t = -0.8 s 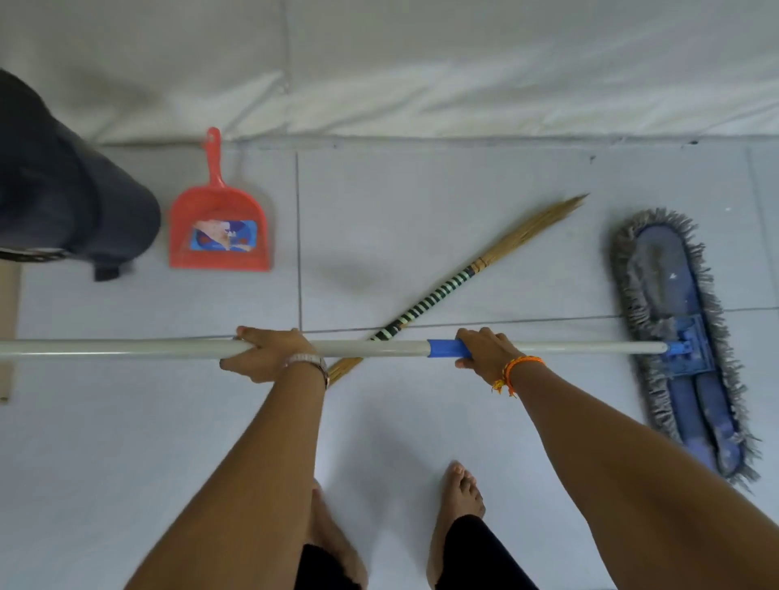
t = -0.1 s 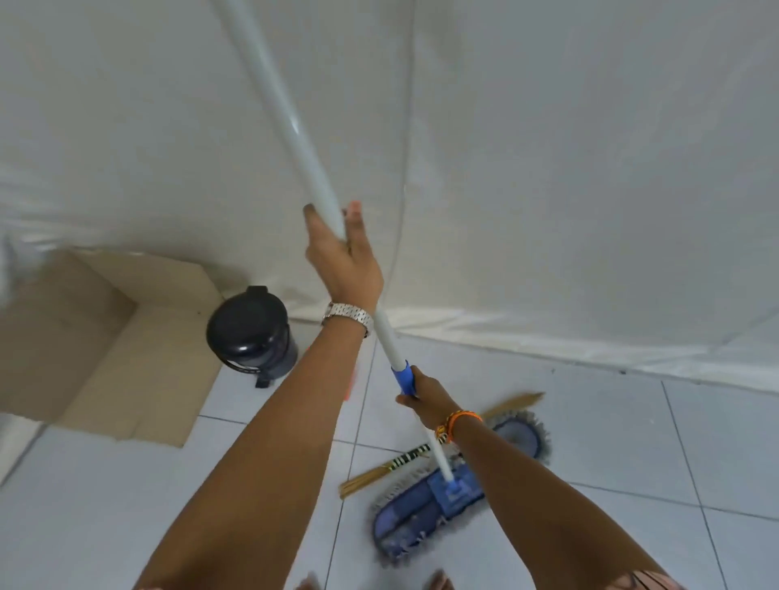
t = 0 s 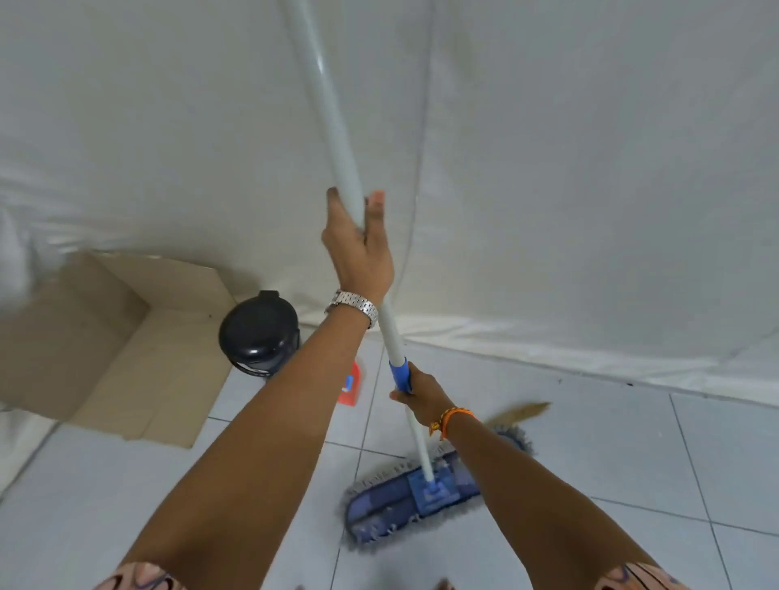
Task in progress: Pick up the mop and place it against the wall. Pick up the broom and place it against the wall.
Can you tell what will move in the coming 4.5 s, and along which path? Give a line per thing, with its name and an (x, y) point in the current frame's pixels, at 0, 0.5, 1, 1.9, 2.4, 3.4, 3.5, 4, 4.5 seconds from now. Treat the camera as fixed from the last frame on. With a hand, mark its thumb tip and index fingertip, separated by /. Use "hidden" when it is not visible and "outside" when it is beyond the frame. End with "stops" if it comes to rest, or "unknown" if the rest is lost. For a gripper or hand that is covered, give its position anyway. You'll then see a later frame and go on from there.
blue flat mop with white handle: (400, 375) (204, 350) (42, 322) (38, 226) (81, 229) (65, 205) stops
left hand: (372, 184)/(362, 197) (139, 122)/(127, 154) outside outside (20, 117)/(8, 127) (47, 121)/(46, 127) (50, 142)/(44, 145) (90, 237)/(92, 236) (213, 334)/(219, 336)
right hand: (391, 393)/(395, 377) (205, 364)/(220, 347) (51, 333)/(72, 325) (44, 237)/(54, 235) (86, 239)/(97, 238) (109, 230)/(127, 230) (111, 235)/(128, 236) (138, 302)/(155, 304) (285, 459)/(302, 463)

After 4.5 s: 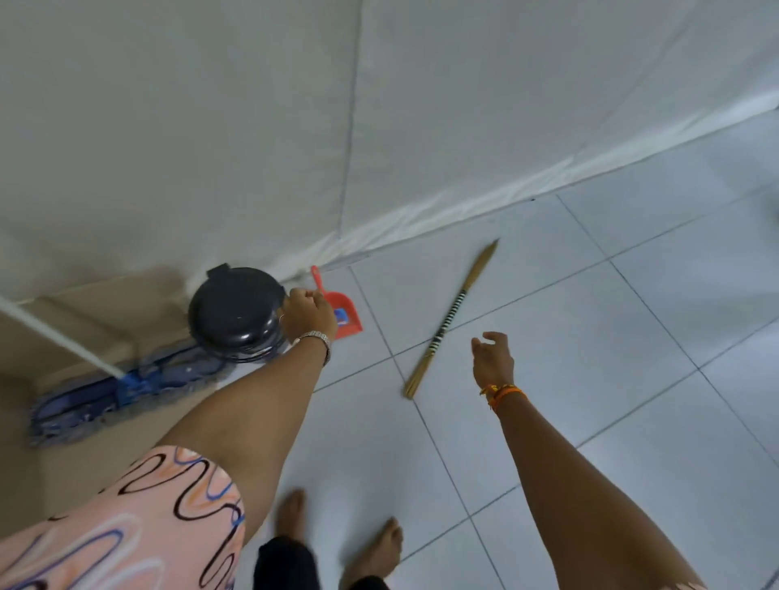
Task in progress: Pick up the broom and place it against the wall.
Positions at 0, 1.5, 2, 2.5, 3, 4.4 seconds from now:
straw broom with striped grip: (450, 315) (456, 317) (451, 319) (432, 271) (367, 268) outside
left hand: (312, 293)/(311, 296) (445, 350)/(435, 345) (427, 343)/(423, 337) (417, 243)/(403, 242) (354, 199)/(359, 199) outside
right hand: (476, 341)/(483, 339) (474, 318)/(464, 305) (463, 305)/(458, 304) (462, 262)/(457, 258) (398, 275)/(394, 272) outside

